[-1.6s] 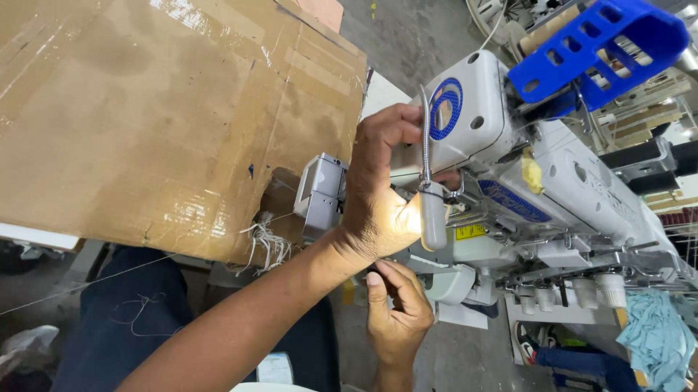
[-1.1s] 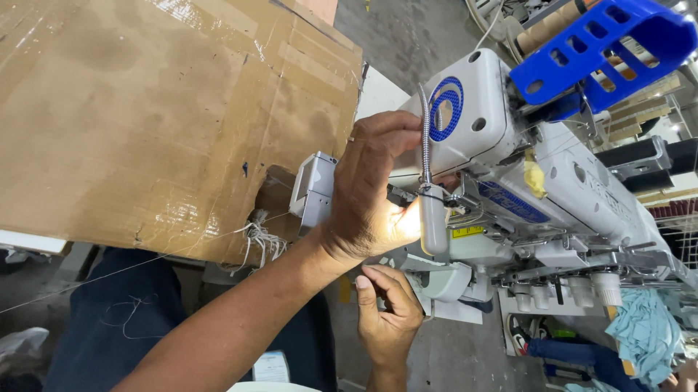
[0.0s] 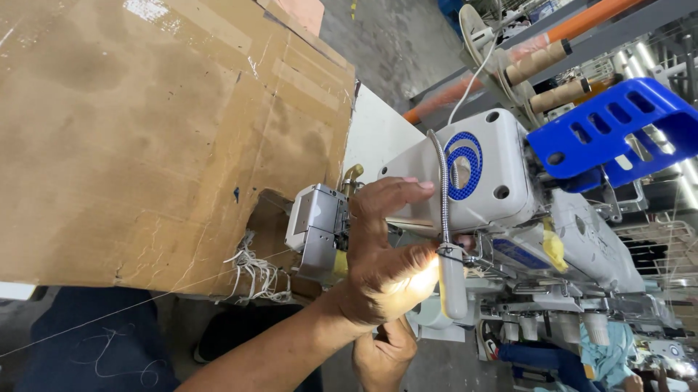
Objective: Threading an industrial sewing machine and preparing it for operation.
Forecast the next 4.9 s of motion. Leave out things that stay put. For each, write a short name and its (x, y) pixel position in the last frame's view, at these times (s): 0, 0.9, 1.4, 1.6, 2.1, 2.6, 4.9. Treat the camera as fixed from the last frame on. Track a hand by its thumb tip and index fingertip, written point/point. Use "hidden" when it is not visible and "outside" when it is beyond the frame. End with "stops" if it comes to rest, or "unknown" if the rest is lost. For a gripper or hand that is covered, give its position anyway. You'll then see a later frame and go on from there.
thin white sewing thread: hidden (349, 325) (360, 235) (358, 226) (370, 235) (302, 362) (395, 355)
thin white sewing thread: (153, 299) (153, 299) (153, 299) (163, 300) (186, 300) hidden (101, 345)
left hand: (466, 238)/(443, 243) (299, 344)/(307, 350) (265, 342)/(263, 326) (299, 272)/(286, 239) (186, 296)/(156, 350) outside outside/(21, 323)
right hand: (366, 315)/(370, 333) (414, 291)/(405, 263) (370, 237)/(359, 243) (363, 225)/(361, 240) (375, 243)/(374, 282) outside outside

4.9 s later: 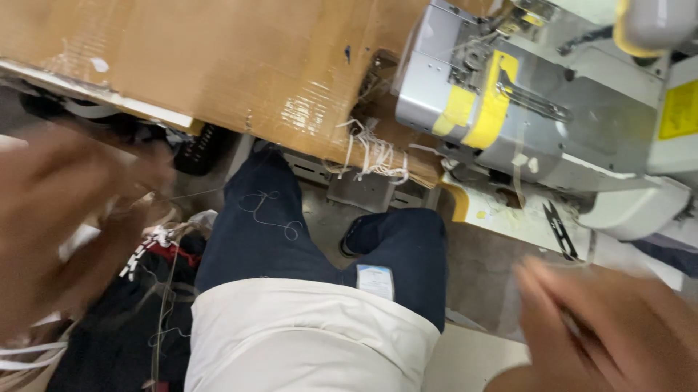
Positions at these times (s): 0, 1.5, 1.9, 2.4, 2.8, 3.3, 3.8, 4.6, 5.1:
thin white sewing thread: (520, 191) (512, 54) (511, 46) stops
left hand: (158, 183)/(155, 103) (448, 66)/(471, 63) (449, 71)/(465, 67) (442, 68)/(459, 68) (441, 69)/(457, 69) (437, 69)/(456, 69) stops
right hand: (518, 237)/(515, 250) (538, 52)/(537, 95) (537, 42)/(530, 59) (533, 39)/(526, 60) (536, 47)/(534, 81) (536, 44)/(533, 70) (534, 40)/(528, 62) (538, 44)/(535, 70) (538, 43)/(528, 67)

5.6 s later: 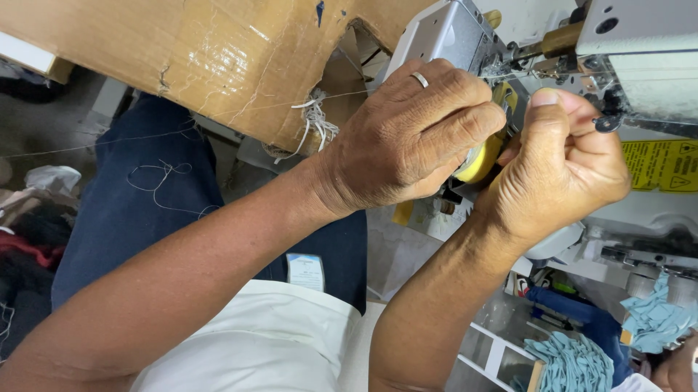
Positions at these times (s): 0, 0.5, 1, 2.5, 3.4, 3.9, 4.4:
thin white sewing thread: (525, 89) (536, 84) (541, 76) (516, 71) (462, 231) (532, 122) (521, 151)
left hand: (474, 114)/(496, 117) (495, 107)/(521, 80) (512, 78)/(510, 76) (497, 68)/(483, 80) (451, 235)/(478, 220) (535, 81)/(512, 86) (501, 79)/(492, 91)
right hand: (546, 94)/(531, 116) (549, 89)/(537, 108) (544, 81)/(521, 122) (532, 76)/(537, 74) (452, 255)/(457, 255) (603, 187)/(610, 179) (586, 179)/(599, 177)

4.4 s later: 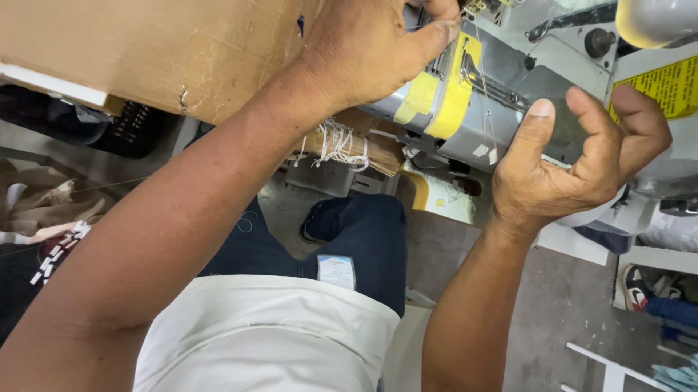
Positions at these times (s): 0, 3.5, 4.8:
thin white sewing thread: (484, 93) (397, 137) hidden
left hand: (443, 25)/(435, 38) (396, 67)/(390, 1) unknown
right hand: (553, 102)/(573, 97) (384, 169)/(387, 166) unknown

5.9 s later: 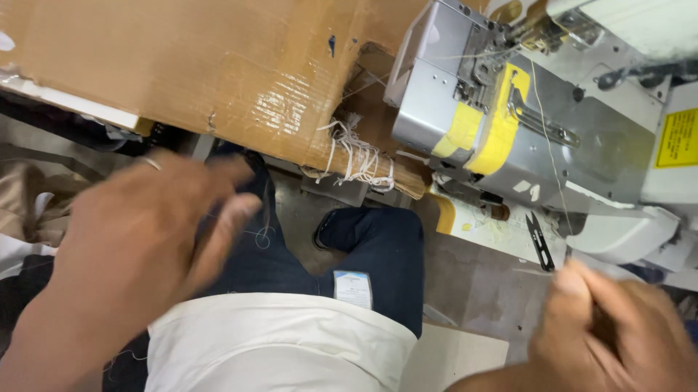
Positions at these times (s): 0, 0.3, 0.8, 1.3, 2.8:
thin white sewing thread: (554, 163) (526, 144) (523, 69) hidden (497, 73)
left hand: (247, 217)/(239, 184) (336, 204)/(331, 143) (418, 212)/(420, 182) (379, 127)/(393, 103) (448, 82)/(456, 83)
right hand: (563, 267)/(564, 250) (530, 171)/(519, 175) (510, 102)/(506, 104) (499, 126)/(502, 153) (500, 86)/(485, 105)

